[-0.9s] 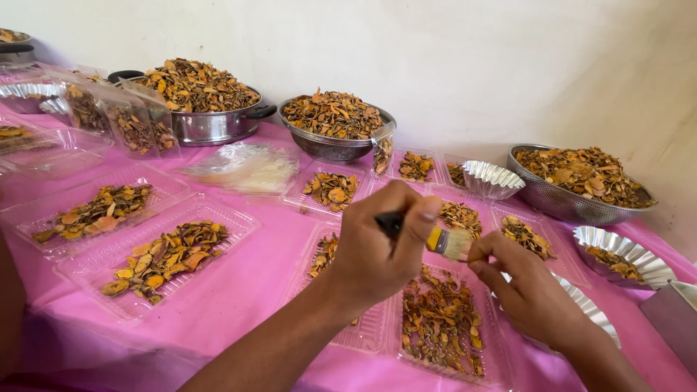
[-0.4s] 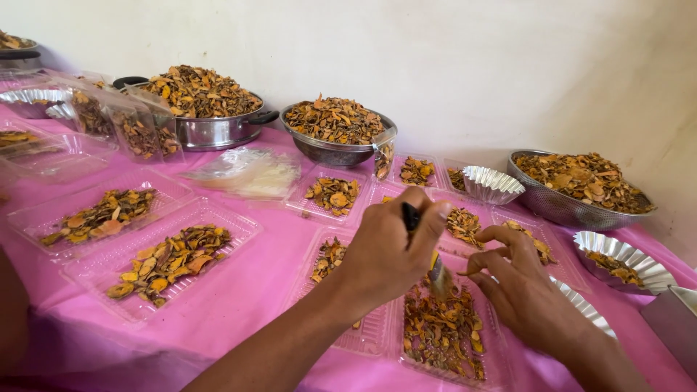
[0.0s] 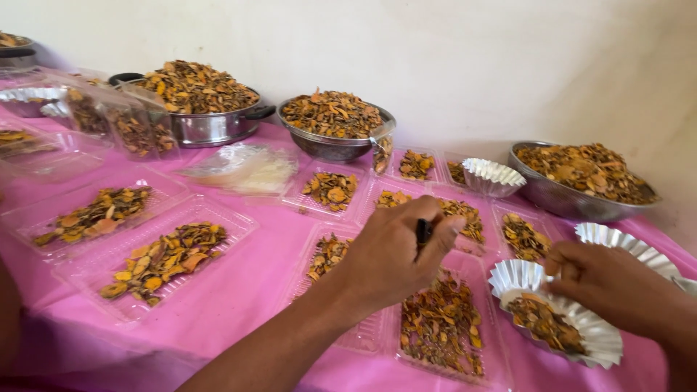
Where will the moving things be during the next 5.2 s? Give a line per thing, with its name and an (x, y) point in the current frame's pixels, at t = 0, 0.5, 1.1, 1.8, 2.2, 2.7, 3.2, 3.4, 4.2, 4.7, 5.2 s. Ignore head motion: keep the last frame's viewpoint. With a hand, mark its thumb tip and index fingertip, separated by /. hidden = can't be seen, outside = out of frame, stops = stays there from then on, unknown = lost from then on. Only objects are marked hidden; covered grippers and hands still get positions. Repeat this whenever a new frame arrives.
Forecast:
small paintbrush with black handle: (427, 242) (425, 239) (424, 246) (434, 249) (438, 247) (449, 257) (441, 250) (442, 252) stops
dried turmeric slice: hidden hidden hidden (468, 263) (473, 254) (488, 240) hidden hidden hidden hidden hidden
left hand: (458, 223)/(443, 245) (458, 223)/(431, 243) (447, 217)/(425, 242) (446, 223)/(432, 240) (453, 232)/(437, 246) (468, 248)/(443, 262) (466, 246)/(439, 255) (468, 246)/(444, 257) (463, 239)/(437, 251) (467, 242)/(440, 255) (467, 245)/(436, 259)
right hand: (542, 282)/(552, 290) (439, 330)/(420, 325) (461, 289)/(459, 293) (470, 263)/(464, 257) (478, 255)/(474, 255) (495, 247)/(486, 242) (528, 287)/(515, 289) (518, 282)/(519, 283) (467, 299)/(446, 291) (447, 307)/(439, 310) (456, 307)/(466, 317)

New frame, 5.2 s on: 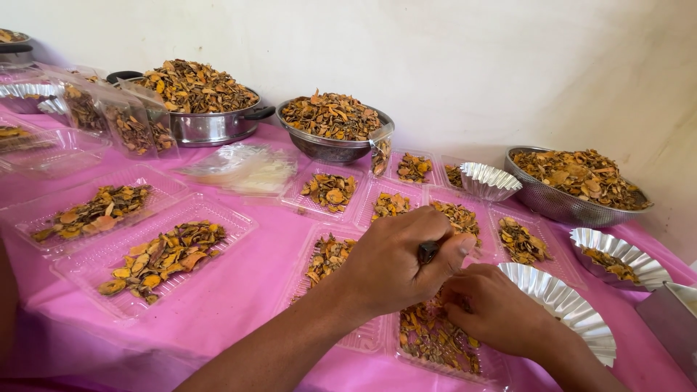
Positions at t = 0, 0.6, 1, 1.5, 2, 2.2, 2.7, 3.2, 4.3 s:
dried turmeric slice: hidden (471, 261) (478, 250) (479, 249) hidden hidden hidden hidden hidden
left hand: (465, 242)/(434, 256) (448, 229)/(429, 247) (453, 231)/(439, 244) (452, 228)/(426, 247) (454, 231)/(435, 246) (454, 225)/(429, 240) (457, 231)/(432, 245) (460, 230)/(430, 246) (458, 237)/(443, 250)
right hand: (452, 305)/(461, 315) (475, 255)/(469, 262) (482, 247)/(470, 250) (487, 244)/(478, 249) (518, 270)/(517, 277) (481, 267)/(502, 286) (465, 300)/(455, 302) (468, 283)/(471, 292) (489, 244)/(481, 248)

